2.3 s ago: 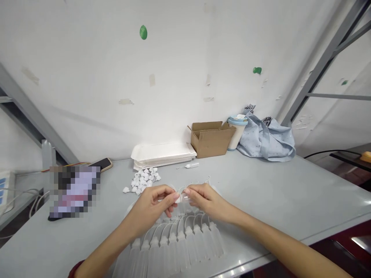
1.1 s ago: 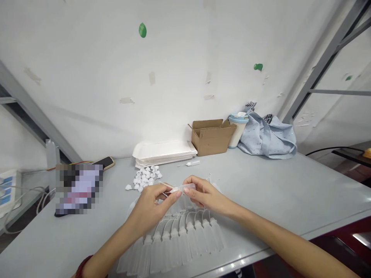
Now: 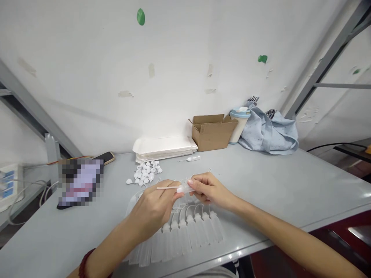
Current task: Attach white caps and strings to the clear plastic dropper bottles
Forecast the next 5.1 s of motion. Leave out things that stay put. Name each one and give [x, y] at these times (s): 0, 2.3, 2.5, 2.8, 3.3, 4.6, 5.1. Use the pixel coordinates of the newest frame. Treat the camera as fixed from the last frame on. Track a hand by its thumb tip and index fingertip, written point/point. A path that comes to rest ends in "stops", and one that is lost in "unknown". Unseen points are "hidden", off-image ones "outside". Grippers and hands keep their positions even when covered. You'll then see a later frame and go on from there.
clear plastic dropper bottle: [185, 188] [199, 159] [196, 167] [192, 182] [182, 189] [195, 161] [195, 161]
small white cap: [179, 189] [193, 159] [189, 167] [184, 183] [175, 189] [190, 162] [190, 162]
small white cap: hidden hidden hidden hidden hidden [161, 174] [166, 181]
right hand: [188, 180]/[194, 195] [201, 159]/[200, 167] [197, 168]/[194, 172] [190, 182]/[186, 185] [183, 186]/[181, 191] [211, 168]/[212, 173] [218, 179]/[228, 183]

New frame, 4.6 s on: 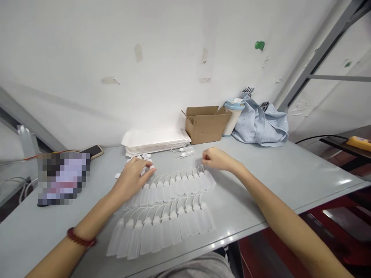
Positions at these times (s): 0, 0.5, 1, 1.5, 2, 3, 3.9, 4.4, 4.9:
clear plastic dropper bottle: [210, 178] [211, 170] [190, 172] [181, 191] [177, 184] [175, 185] [174, 183] [174, 185] [176, 182]
small white cap: [152, 168] [157, 174] [160, 181] [167, 188] [163, 184] [164, 185] stops
left hand: [155, 168]/[153, 168] [160, 177]/[158, 174] [167, 181]/[166, 180] [171, 188]/[174, 186] [168, 183]/[167, 187] [166, 185]/[170, 186] [168, 188]/[170, 186] [170, 190]/[168, 198] [170, 185]/[168, 199]
right hand: [204, 160]/[205, 165] [211, 170]/[219, 174] [190, 175]/[189, 178] [186, 201]/[186, 202] [176, 187]/[174, 186] [176, 180]/[185, 192] [176, 177]/[179, 187] [177, 181]/[177, 185] [178, 181]/[173, 180]

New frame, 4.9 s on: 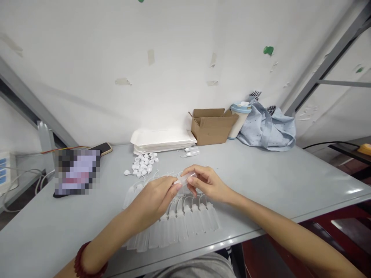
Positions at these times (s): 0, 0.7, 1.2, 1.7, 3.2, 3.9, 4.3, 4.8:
clear plastic dropper bottle: [187, 179] [185, 177] [196, 154] [201, 160] stops
small white cap: [177, 182] [178, 177] [190, 154] [195, 159] stops
clear plastic dropper bottle: hidden hidden [210, 181] [210, 181] [191, 179] [186, 184] [187, 179] [184, 182]
small white cap: hidden hidden [156, 160] [155, 162] [179, 177] [177, 181] [177, 176] [176, 180]
left hand: [178, 183]/[175, 196] [170, 176]/[166, 183] [154, 160]/[157, 156] [156, 163]/[157, 161] [180, 181]/[178, 176] [178, 179]/[175, 181] [173, 180]/[173, 173] [177, 180]/[173, 194]
right hand: [187, 179]/[181, 178] [184, 173]/[185, 182] [198, 157]/[193, 153] [204, 166]/[215, 175] [187, 184]/[190, 180] [186, 187]/[182, 183] [182, 182]/[183, 180] [184, 187]/[184, 180]

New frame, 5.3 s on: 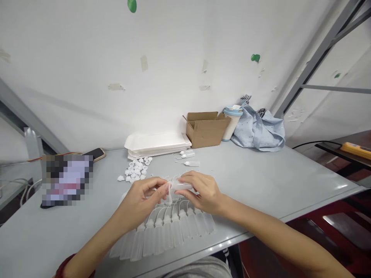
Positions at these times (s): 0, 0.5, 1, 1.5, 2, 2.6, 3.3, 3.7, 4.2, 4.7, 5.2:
clear plastic dropper bottle: [182, 187] [180, 187] [183, 184] [179, 190] [189, 168] [194, 163] stops
small white cap: [170, 186] [172, 188] [171, 187] [173, 191] [182, 169] [187, 163] stops
clear plastic dropper bottle: [200, 186] [200, 186] [200, 186] [200, 186] [200, 186] [200, 186] [200, 186] [201, 183] [189, 177] [178, 184] [177, 186]
small white cap: hidden hidden hidden hidden hidden hidden [149, 173] [155, 177] [165, 183] [166, 181] [168, 186]
left hand: [171, 185]/[171, 194] [173, 186]/[172, 203] [174, 191]/[174, 193] [171, 194]/[173, 201] [153, 178]/[155, 175] [144, 176]/[146, 176] [150, 175]/[149, 173] [156, 180]/[155, 178] [166, 184]/[168, 181] [167, 182]/[169, 180] [170, 190]/[174, 190]
right hand: [178, 193]/[179, 183] [180, 191]/[180, 187] [180, 191]/[178, 185] [177, 185]/[182, 191] [188, 161]/[193, 170] [192, 162]/[193, 158] [197, 180]/[212, 179] [201, 184]/[212, 186] [189, 181]/[185, 181] [182, 183]/[180, 193] [180, 178]/[179, 185]

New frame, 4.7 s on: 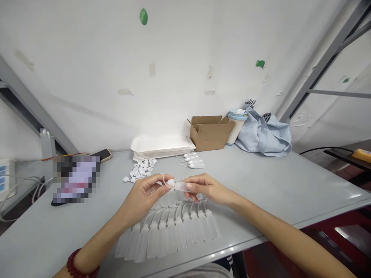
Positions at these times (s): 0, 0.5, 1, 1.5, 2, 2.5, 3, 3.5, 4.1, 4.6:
clear plastic dropper bottle: [182, 186] [181, 188] [185, 189] [186, 187] [184, 192] [186, 191] [184, 192] [185, 197] [185, 197] [192, 167]
small white cap: [171, 183] [172, 188] [175, 189] [174, 190] [177, 193] [175, 193] [177, 193] [178, 199] [177, 197] [185, 167]
left hand: [171, 184]/[173, 182] [174, 192]/[178, 192] [174, 191]/[178, 188] [178, 191]/[178, 196] [174, 197]/[182, 192] [178, 192]/[171, 210] [175, 196]/[177, 201] [178, 204]/[177, 208] [178, 199]/[172, 214] [163, 181]/[161, 173]
right hand: [186, 186]/[184, 196] [184, 180]/[183, 187] [185, 178]/[185, 186] [180, 193]/[186, 188] [182, 183]/[191, 201] [179, 198]/[188, 198] [184, 186]/[191, 196] [184, 186]/[201, 196] [184, 192]/[195, 203] [192, 167]/[192, 174]

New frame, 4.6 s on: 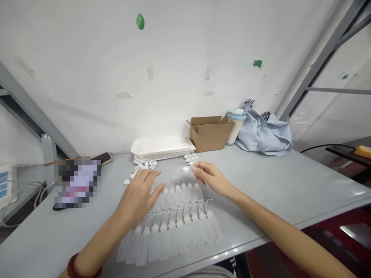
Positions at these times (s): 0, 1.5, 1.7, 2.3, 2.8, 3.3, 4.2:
clear plastic dropper bottle: hidden [195, 180] [193, 177] [187, 189] stops
small white cap: hidden [156, 174] [164, 177] [175, 185] [176, 185] [176, 188] [177, 192]
left hand: [164, 184]/[162, 176] [158, 174]/[155, 175] [165, 175]/[163, 178] [177, 184]/[174, 186] [177, 185]/[177, 184] [177, 184]/[175, 188] [179, 193]/[181, 195]
right hand: [193, 168]/[193, 176] [194, 177]/[202, 181] [190, 180]/[196, 179] [182, 191]/[185, 187] [181, 190]/[180, 188] [179, 190]/[178, 189] [183, 185]/[183, 184]

